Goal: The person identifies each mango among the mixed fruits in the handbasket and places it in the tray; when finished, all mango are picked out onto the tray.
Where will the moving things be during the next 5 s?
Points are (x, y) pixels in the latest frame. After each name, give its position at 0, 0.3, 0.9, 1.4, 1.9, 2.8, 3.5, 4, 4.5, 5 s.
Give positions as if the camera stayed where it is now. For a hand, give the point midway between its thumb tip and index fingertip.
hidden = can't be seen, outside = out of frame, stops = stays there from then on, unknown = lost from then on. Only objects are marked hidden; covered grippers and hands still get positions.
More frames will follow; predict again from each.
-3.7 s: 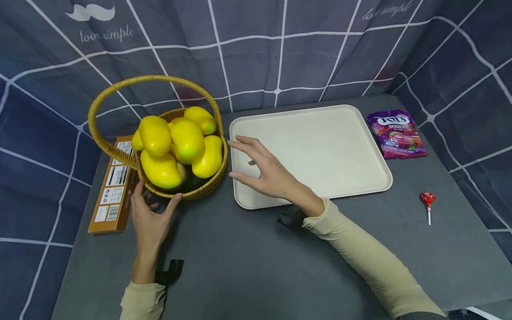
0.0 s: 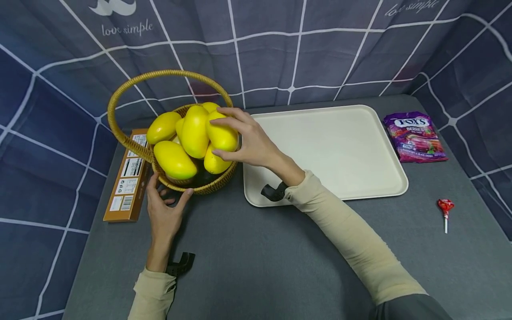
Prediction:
yellow mango: (222, 132) (228, 135) (265, 131) (262, 129) stops
right hand: (209, 137) (217, 140) (255, 136) (252, 131) (250, 132) (253, 134) (251, 132) (216, 148) (186, 137) (184, 140)

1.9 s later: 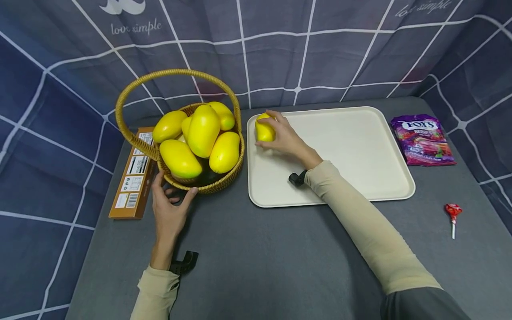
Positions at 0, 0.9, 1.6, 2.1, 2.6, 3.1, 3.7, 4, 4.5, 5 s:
yellow mango: (203, 131) (203, 131) (203, 131) (203, 131) (203, 131) (201, 130) (201, 129) (206, 128) (218, 134) (241, 146)
right hand: (255, 132) (259, 134) (257, 132) (222, 148) (192, 136) (190, 139) (192, 135) (197, 134) (209, 141) (234, 156)

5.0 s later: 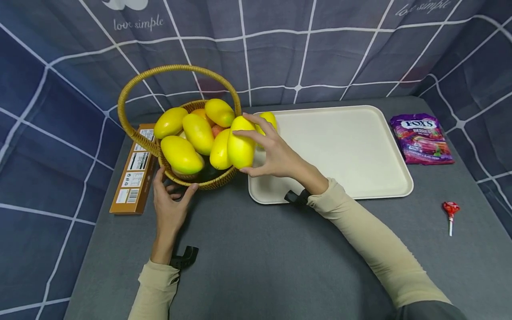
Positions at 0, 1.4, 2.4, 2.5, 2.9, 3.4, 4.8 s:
yellow mango: (242, 142) (267, 168) stops
yellow mango: (222, 150) (222, 150) (222, 150) (222, 150) (222, 150) (220, 150) (234, 153)
right hand: (235, 152) (262, 174) (258, 169) (253, 166) (219, 157) (208, 157) (226, 161)

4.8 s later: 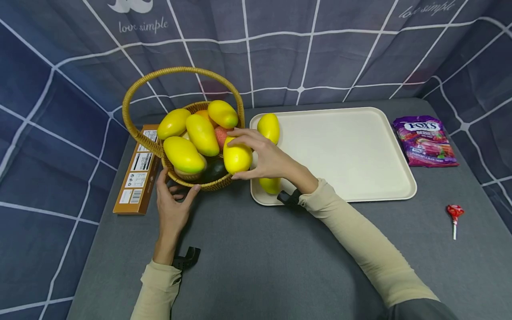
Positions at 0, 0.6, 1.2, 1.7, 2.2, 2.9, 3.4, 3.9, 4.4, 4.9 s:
yellow mango: (237, 155) (265, 139) (289, 128) stops
right hand: (228, 162) (258, 144) (283, 129) (284, 132) (287, 132) (286, 132) (285, 131) (253, 142) (221, 151) (187, 157)

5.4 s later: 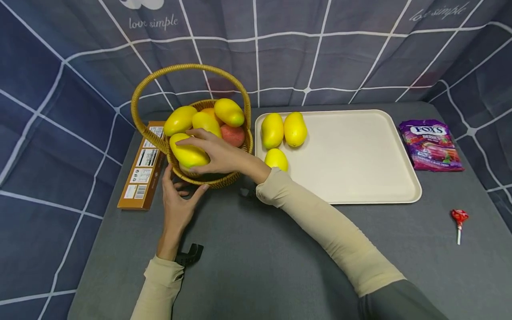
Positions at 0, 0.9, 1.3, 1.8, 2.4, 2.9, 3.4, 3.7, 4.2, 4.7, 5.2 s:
yellow mango: (189, 152) (189, 152) (191, 155) (209, 148) (247, 139) (291, 124) (317, 123) (320, 124) stops
right hand: (179, 158) (181, 159) (180, 162) (201, 156) (240, 146) (286, 130) (312, 124) (315, 125) (314, 128) (313, 130) (310, 127)

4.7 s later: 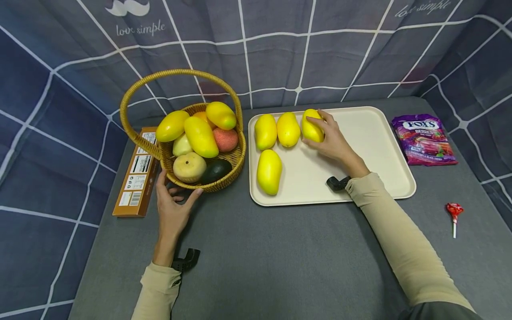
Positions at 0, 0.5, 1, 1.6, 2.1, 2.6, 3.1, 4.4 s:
right hand: (305, 129) (302, 127) (260, 136) (212, 151) (190, 149) (188, 146) (189, 148) (193, 150)

